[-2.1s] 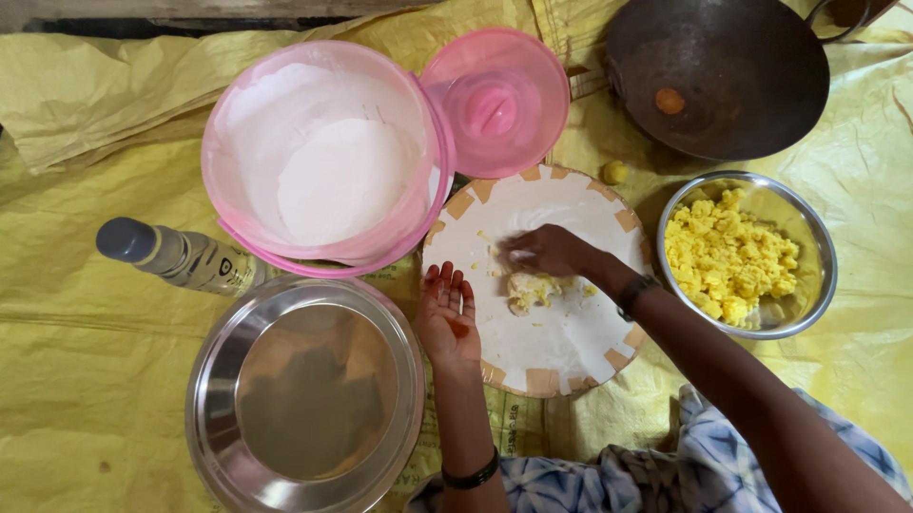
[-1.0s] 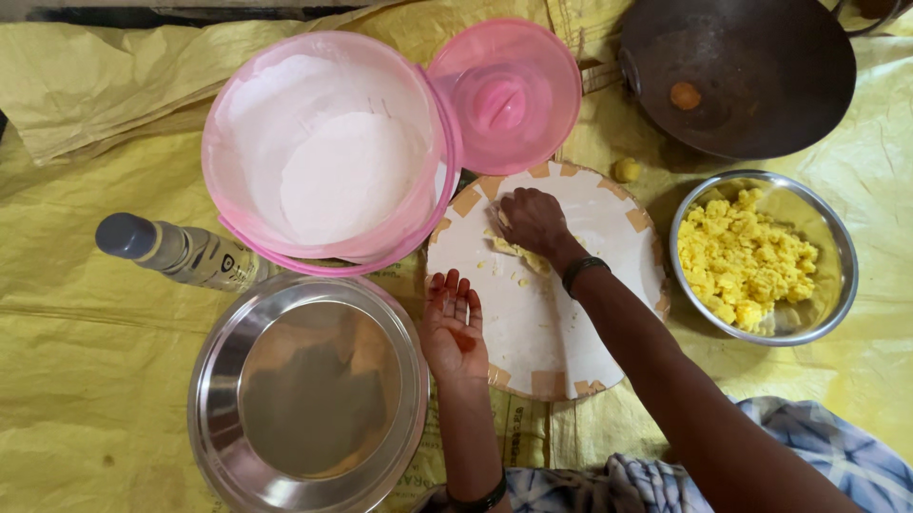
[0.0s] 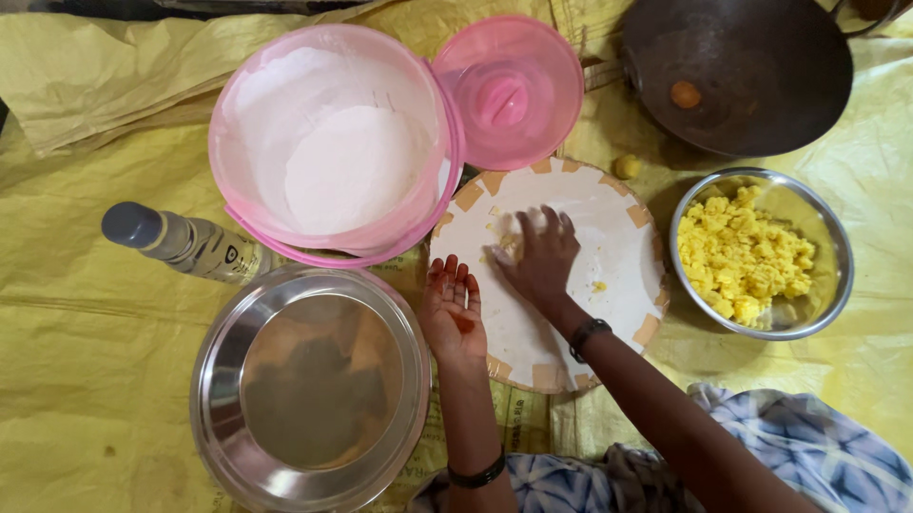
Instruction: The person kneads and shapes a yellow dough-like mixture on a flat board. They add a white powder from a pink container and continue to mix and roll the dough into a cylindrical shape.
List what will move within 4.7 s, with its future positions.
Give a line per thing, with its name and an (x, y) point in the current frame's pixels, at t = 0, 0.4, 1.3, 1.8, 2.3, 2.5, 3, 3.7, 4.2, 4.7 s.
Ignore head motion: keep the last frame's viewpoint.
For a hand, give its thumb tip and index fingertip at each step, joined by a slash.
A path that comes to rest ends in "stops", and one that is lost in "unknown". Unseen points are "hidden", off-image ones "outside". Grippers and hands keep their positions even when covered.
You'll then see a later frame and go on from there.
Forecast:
pale yellow kneading dough: (519, 245) (493, 224) (553, 271) (534, 245) (520, 230) (525, 260) (582, 292) (546, 251) (545, 260) (597, 294)
left hand: (440, 277)/(439, 263) (444, 278)/(440, 265) (435, 282)/(433, 267) (430, 280)/(434, 265) (434, 275)/(434, 263) (436, 276)/(437, 264) (441, 282)/(440, 269) (445, 290)/(441, 276) (472, 281)/(439, 298) (472, 279)/(437, 299)
right hand: (498, 248)/(520, 217) (481, 216)/(490, 210) (548, 298)/(553, 285) (516, 250)/(540, 221) (510, 230)/(522, 217) (510, 274)/(526, 250) (590, 294)/(599, 293) (531, 215)/(542, 219) (527, 281)/(550, 249) (612, 297)/(628, 296)

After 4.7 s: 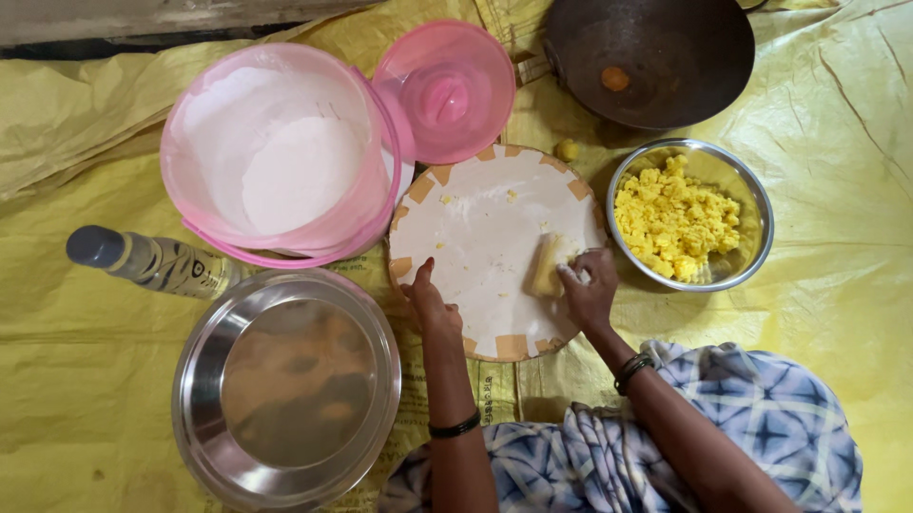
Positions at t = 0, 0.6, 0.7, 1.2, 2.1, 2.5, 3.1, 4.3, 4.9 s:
pale yellow kneading dough: (549, 265) (526, 225) (520, 217) (522, 234) (491, 247) (502, 195) (505, 240) (475, 243) (445, 188)
left hand: (430, 261)/(403, 286) (426, 260)/(405, 282) (426, 259)/(403, 283) (428, 257)/(402, 285) (414, 267)/(413, 268) (407, 261)/(409, 267) (406, 257)/(407, 256) (402, 256)/(403, 262) (398, 256)/(406, 250)
right hand: (562, 266)/(577, 264) (512, 192)/(523, 190) (509, 185)/(522, 186) (483, 263)/(510, 233) (476, 258)/(489, 238) (485, 169)/(500, 179) (480, 266)/(497, 249) (463, 246)/(476, 237) (435, 181)/(447, 182)

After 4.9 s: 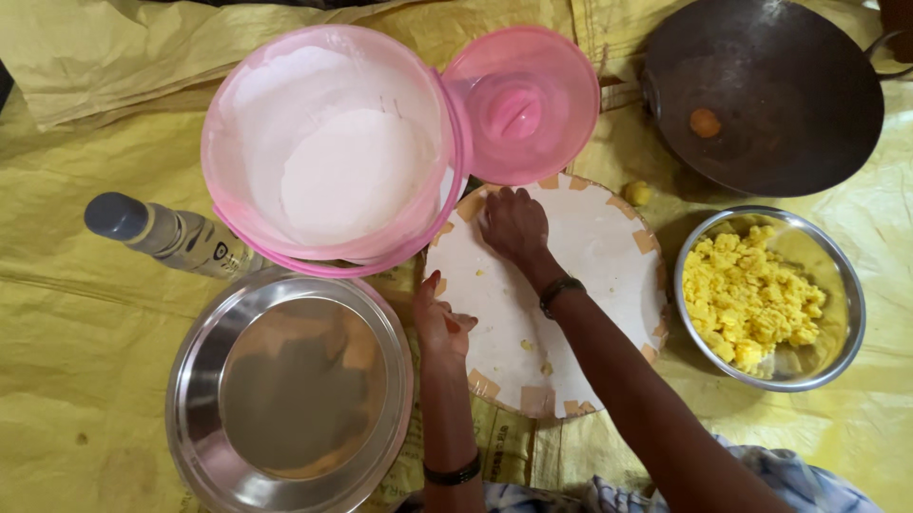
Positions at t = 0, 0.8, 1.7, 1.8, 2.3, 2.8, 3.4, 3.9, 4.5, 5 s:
pale yellow kneading dough: (492, 218) (555, 324) (493, 230) (491, 234) (532, 300) (575, 320) (537, 245) (534, 254) (592, 319) (533, 288)
right hand: (484, 210)/(495, 213) (552, 344)/(562, 337) (482, 222)/(496, 223) (483, 235)/(495, 230) (507, 341)/(522, 307) (575, 320)/(610, 312) (525, 224)/(537, 227) (521, 248)/(535, 243) (599, 316)/(597, 334) (517, 291)/(531, 272)

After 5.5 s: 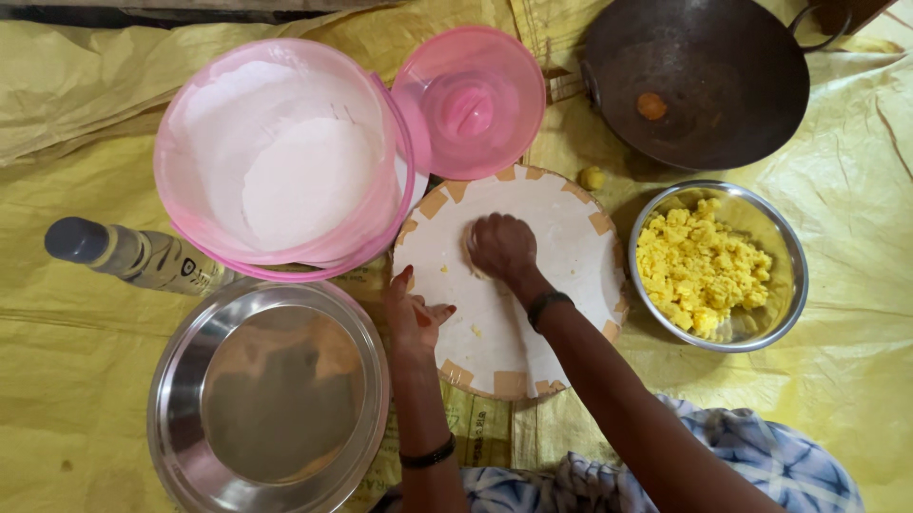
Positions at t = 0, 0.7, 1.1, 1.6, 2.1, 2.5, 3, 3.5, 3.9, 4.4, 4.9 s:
pale yellow kneading dough: (481, 254) (521, 290) (523, 278) (493, 265) (511, 213) (546, 244) (551, 293) (524, 276) (518, 280) (458, 252) (429, 284)
left hand: (403, 272)/(405, 271) (395, 273)/(398, 267) (394, 273)/(397, 271) (392, 273)/(397, 268) (396, 272)/(399, 270) (392, 272)/(397, 269) (399, 274)/(400, 268) (419, 310)/(409, 306) (412, 311)/(413, 301) (407, 305)/(384, 313) (404, 303)/(391, 301)
right hand: (471, 231)/(485, 237) (510, 341)/(522, 305) (530, 298)/(542, 290) (471, 276)/(494, 240) (499, 208)/(509, 202) (538, 235)/(549, 230) (539, 289)/(556, 284) (516, 321)/(524, 290) (520, 266)/(556, 258) (444, 230)/(456, 227) (416, 283)/(429, 273)

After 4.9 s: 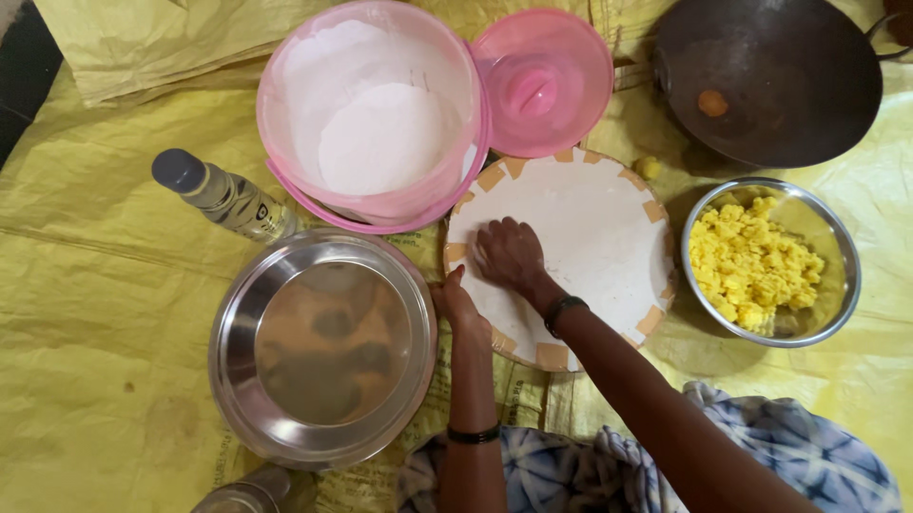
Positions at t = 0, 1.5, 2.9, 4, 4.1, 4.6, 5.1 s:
pale yellow kneading dough: (486, 252) (552, 252) (544, 250) (527, 315) (525, 321) (585, 247) (568, 258)
right hand: (475, 250)/(487, 243) (542, 259)/(565, 227) (562, 259)/(574, 250) (495, 328)/(508, 312) (513, 337)/(522, 322) (581, 288)/(589, 259) (562, 254)/(578, 228)

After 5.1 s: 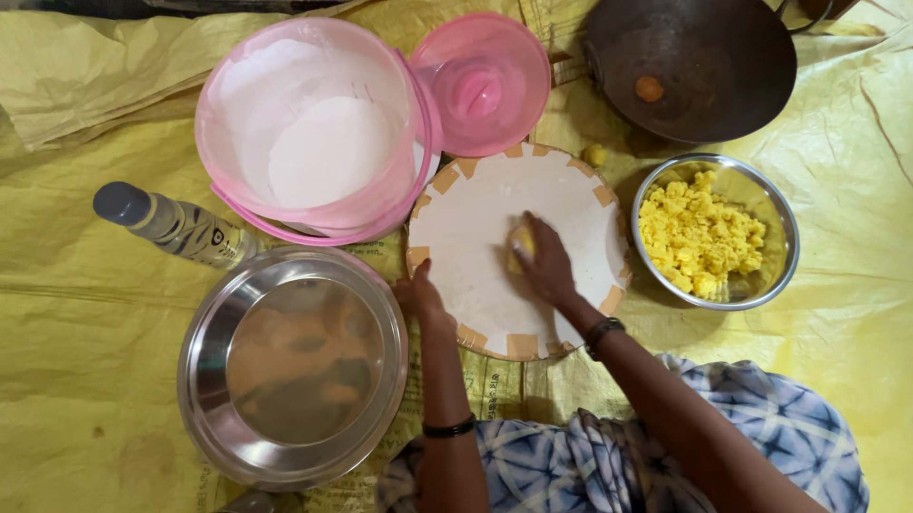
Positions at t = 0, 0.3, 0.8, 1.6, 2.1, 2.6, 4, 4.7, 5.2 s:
pale yellow kneading dough: (521, 248) (501, 262) (470, 227) (479, 219) (519, 276) (576, 306) (521, 224) (534, 247) (519, 216)
left hand: (430, 261)/(408, 275) (446, 241)/(422, 246) (449, 242)/(423, 249) (450, 242)/(421, 249) (454, 244)/(421, 250) (455, 249)/(423, 254) (454, 243)/(423, 247) stops
right hand: (514, 245)/(526, 219) (456, 274)/(450, 245) (465, 216)/(455, 193) (471, 204)/(468, 171) (506, 241)/(510, 231) (558, 334)/(559, 293) (461, 200)/(459, 167) (464, 264)/(465, 223) (441, 227)/(434, 193)

